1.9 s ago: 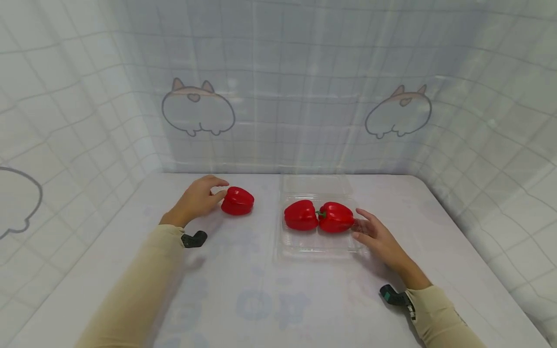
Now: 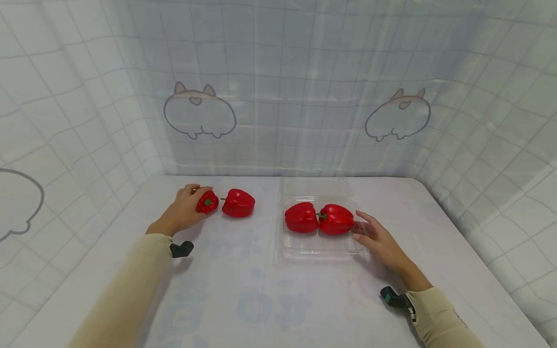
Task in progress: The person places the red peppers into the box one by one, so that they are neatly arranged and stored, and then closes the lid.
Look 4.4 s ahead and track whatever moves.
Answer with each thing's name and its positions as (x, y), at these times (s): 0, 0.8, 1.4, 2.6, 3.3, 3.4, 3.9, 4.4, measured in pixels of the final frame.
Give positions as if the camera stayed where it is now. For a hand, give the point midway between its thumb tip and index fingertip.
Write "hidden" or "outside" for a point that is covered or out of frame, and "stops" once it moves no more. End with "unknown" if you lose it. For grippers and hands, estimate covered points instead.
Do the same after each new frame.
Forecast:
red bell pepper: (206, 201) (206, 201) (206, 201) (203, 195) (210, 186) (212, 185) (215, 183) (225, 184)
left hand: (199, 204) (198, 204) (199, 204) (194, 196) (203, 186) (205, 185) (207, 183) (217, 185)

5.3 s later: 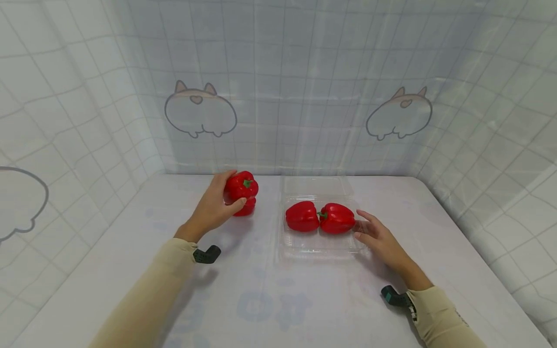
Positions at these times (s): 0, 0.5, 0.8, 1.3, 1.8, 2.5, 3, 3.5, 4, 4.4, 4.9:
red bell pepper: (241, 186) (250, 188) (258, 192) (268, 198) (280, 199) (296, 207) (302, 215) (300, 222) (304, 230) stops
left hand: (232, 188) (240, 188) (249, 189) (261, 195) (273, 196) (289, 202) (296, 209) (296, 217) (299, 226) stops

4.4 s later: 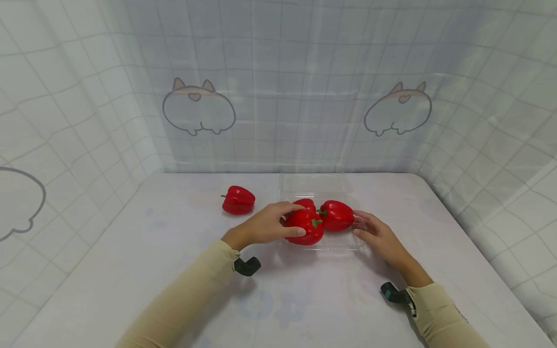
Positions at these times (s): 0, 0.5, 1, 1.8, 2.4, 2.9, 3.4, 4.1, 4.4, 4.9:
left hand: (298, 224) (298, 224) (298, 225) (302, 224) (303, 229) (303, 233) (304, 234) (303, 234) (303, 234) (296, 227)

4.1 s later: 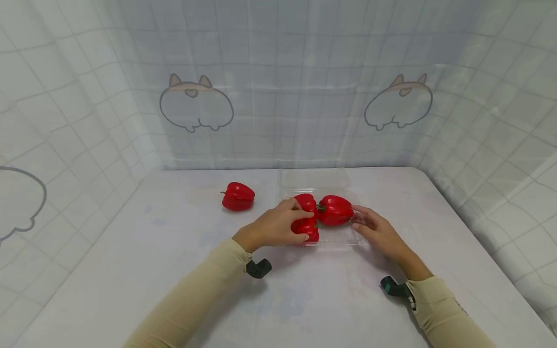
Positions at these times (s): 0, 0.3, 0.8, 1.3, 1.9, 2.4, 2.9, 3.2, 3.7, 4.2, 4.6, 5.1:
left hand: (302, 231) (302, 230) (295, 223) (273, 205) (234, 185) (221, 182) (218, 183) (218, 185) (221, 188) (223, 190) stops

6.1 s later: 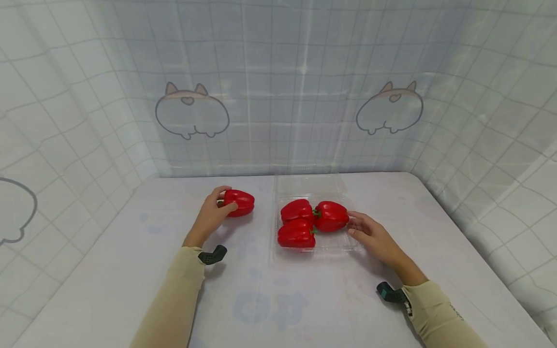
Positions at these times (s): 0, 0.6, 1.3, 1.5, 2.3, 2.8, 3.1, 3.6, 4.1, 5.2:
red bell pepper: (238, 203) (242, 201) (251, 204) (252, 203) (268, 198) (280, 202) (286, 205) (292, 209) (295, 211) (323, 211)
left hand: (224, 197) (227, 197) (236, 201) (238, 202) (255, 198) (271, 200) (277, 205) (283, 209) (287, 210) (316, 207)

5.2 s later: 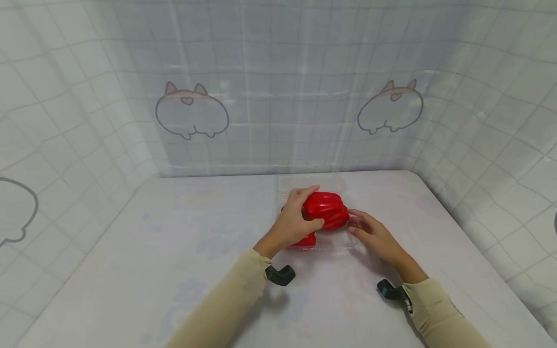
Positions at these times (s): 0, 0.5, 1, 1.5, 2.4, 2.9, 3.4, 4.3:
red bell pepper: (323, 209) (327, 211) (334, 216) (339, 222) (339, 227) (338, 229) stops
left hand: (315, 205) (320, 211) (325, 218) (333, 222) (335, 229) (335, 227) (336, 230) (333, 232)

